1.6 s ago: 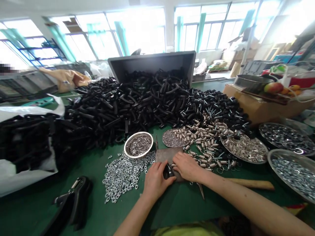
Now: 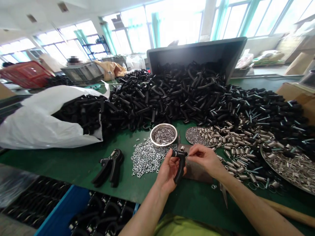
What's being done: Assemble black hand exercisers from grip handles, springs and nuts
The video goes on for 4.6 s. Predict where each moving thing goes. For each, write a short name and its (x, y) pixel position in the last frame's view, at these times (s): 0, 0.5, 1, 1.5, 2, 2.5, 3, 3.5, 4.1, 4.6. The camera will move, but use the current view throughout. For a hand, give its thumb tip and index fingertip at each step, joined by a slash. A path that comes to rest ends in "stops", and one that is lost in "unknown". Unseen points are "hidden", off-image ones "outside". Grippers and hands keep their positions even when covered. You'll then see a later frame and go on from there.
black grip handle with spring: (180, 165) (182, 168) (189, 168) (189, 167) (189, 167) (189, 165) (184, 167) (199, 173) (198, 171) (202, 172)
black hooked grip handle: hidden hidden hidden hidden hidden hidden hidden hidden (144, 112) (151, 144)
wooden-handled hammer: (261, 202) (261, 202) (261, 202) (255, 199) (232, 180) (240, 188) (254, 203) hidden hidden hidden
left hand: (172, 149)/(183, 154) (183, 155)/(187, 154) (195, 178)/(193, 157) (194, 178)/(188, 161) (194, 178)/(188, 161) (194, 177)/(187, 161) (174, 152)/(188, 159) (181, 154)/(181, 150) (144, 111)/(142, 111) (155, 138)/(154, 134)
right hand: (188, 157)/(191, 157) (191, 160)/(189, 155) (197, 164)/(195, 163) (243, 196)/(241, 190) (210, 166)/(203, 157) (222, 178)/(217, 166) (218, 179)/(214, 167) (200, 157)/(198, 160) (208, 168)/(196, 164) (203, 157)/(198, 157)

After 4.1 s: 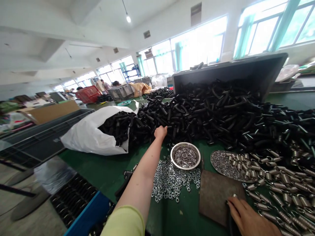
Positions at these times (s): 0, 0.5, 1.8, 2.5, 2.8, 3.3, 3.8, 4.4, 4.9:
black grip handle with spring: (231, 216) (239, 222) outside (233, 234) (226, 220) stops
black hooked grip handle: (166, 129) (172, 166) (209, 210) (212, 199) (206, 207) (206, 207) (206, 207) (206, 210) (210, 196)
left hand: (167, 128)/(164, 128) (177, 161)/(176, 156) outside/(211, 188) (231, 226)/(216, 187) (188, 165)/(190, 163) (184, 155)/(184, 155) (190, 162)/(190, 163) (210, 193)/(207, 195) (218, 195)/(216, 196)
right hand: (247, 217)/(228, 205) (240, 200)/(231, 196) (224, 211)/(225, 220) (218, 198)/(220, 203) (209, 176)/(210, 178) (185, 160)/(185, 155) (217, 175)/(213, 177) (215, 186)/(209, 184) outside

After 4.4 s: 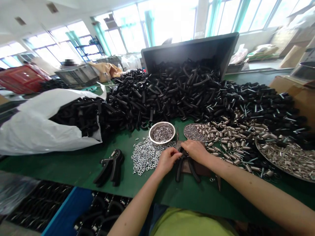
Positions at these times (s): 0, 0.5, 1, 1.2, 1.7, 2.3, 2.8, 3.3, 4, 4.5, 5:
black grip handle with spring: (192, 168) (192, 168) (192, 167) (192, 167) (192, 167) (190, 161) (184, 163) (183, 165) stops
black hooked grip handle: (179, 167) (182, 157) (181, 156) (181, 156) (179, 158) (180, 155) (197, 167) (197, 170) stops
wooden-handled hammer: (239, 185) (249, 187) (228, 160) (226, 164) (230, 175) (252, 191) (254, 190) stops
left hand: (181, 154)/(179, 157) (187, 155)/(186, 156) (187, 158)/(186, 159) (186, 161)/(186, 157) (184, 163)/(180, 154) (183, 158)/(183, 153) (198, 172)/(195, 162) (190, 136)/(190, 134) (190, 133)/(190, 133) (191, 133)/(191, 133) (188, 141)/(187, 142)
right hand: (185, 149)/(181, 148) (234, 182)/(232, 178) (206, 148)/(201, 142) (201, 148)/(196, 143) (206, 160)/(200, 152) (229, 184)/(222, 172) (212, 151)/(207, 148) (196, 133)/(196, 134) (197, 148)/(196, 149) (194, 148)/(193, 149) (192, 149)/(192, 149)

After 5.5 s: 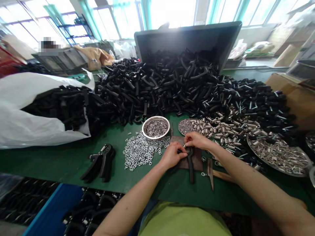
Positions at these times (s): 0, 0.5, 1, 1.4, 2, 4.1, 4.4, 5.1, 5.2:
black grip handle with spring: (175, 167) (174, 166) (175, 166) (175, 166) (181, 157) (92, 165) (86, 167) stops
black hooked grip handle: (191, 166) (190, 164) (190, 165) (191, 164) (190, 166) (102, 162) (99, 163) stops
wooden-handled hammer: (241, 183) (245, 184) (228, 151) (215, 151) (225, 168) hidden (230, 175) (246, 184) (246, 184)
left hand: (186, 155)/(186, 154) (186, 155)/(185, 153) (187, 155)/(186, 156) (187, 155)/(186, 155) (183, 160)/(181, 150) (89, 161)/(88, 162) (134, 131)/(135, 129) (183, 106)/(185, 107) (182, 103)/(184, 102)
right hand: (186, 145)/(185, 144) (233, 182)/(228, 176) (224, 153)/(217, 142) (213, 150)/(206, 139) (224, 165)/(215, 150) unknown

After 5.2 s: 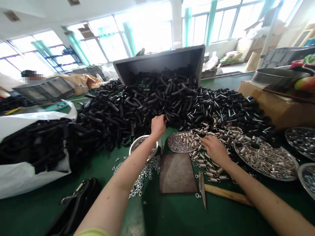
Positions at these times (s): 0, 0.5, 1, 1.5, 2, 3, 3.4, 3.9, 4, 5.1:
black grip handle: (164, 121) (126, 181) (150, 186) (148, 197) (148, 201) (168, 194) (168, 211) (165, 200) stops
steel coil spring: hidden (196, 140) (186, 177) (174, 195) (171, 195) (175, 185) (174, 186) (167, 176) (168, 176) (165, 176)
small metal nut: hidden hidden hidden hidden hidden hidden (192, 165) (187, 166) (182, 168) hidden
left hand: (166, 121)/(167, 120) (139, 179)/(139, 176) (146, 186)/(151, 182) (162, 195)/(162, 188) (166, 201)/(166, 196) (179, 195)/(177, 190) (172, 194)/(177, 203) (160, 176)/(173, 186) (161, 176)/(174, 186) (158, 175)/(170, 184)
right hand: (204, 144)/(200, 142) (194, 141)/(195, 138) (185, 179)/(183, 173) (172, 199)/(173, 193) (167, 199)/(169, 193) (174, 189)/(170, 186) (192, 167)/(193, 169) (189, 167)/(188, 168) (184, 170)/(184, 171) (226, 137)/(222, 138)

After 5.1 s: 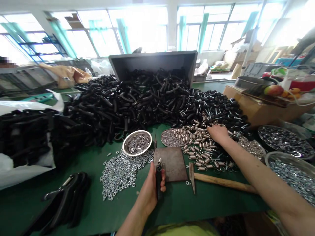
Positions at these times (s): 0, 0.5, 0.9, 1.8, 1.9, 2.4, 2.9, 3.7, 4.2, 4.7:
black grip handle: (158, 182) (160, 181) (158, 178) (156, 175) (155, 170) (163, 169) (164, 171) (164, 172) (166, 170) (154, 162)
steel coil spring: (160, 163) (160, 167) (153, 160) (153, 158) (154, 155) (165, 160) hidden hidden (169, 161) (162, 156)
adjusting screw with black knob: (210, 128) (171, 158) (162, 168) (162, 166) (161, 165) (165, 172) (166, 172) (166, 173) (167, 173) (151, 165)
left hand: (153, 162)/(164, 171) (154, 165)/(157, 167) (157, 165)/(159, 165) (155, 163)/(156, 160) (157, 164)/(154, 162) (170, 178)/(162, 164) (171, 180)/(162, 162) (170, 179)/(163, 166) (171, 179)/(167, 160) (160, 161)/(155, 155)
right hand: (213, 131)/(210, 132) (180, 159)/(174, 158) (166, 166)/(161, 164) (163, 168)/(161, 163) (164, 163)/(162, 163) (153, 150)/(155, 152) (140, 142)/(140, 143) (164, 165)/(162, 167) (172, 162)/(168, 160) (165, 147)/(167, 150)

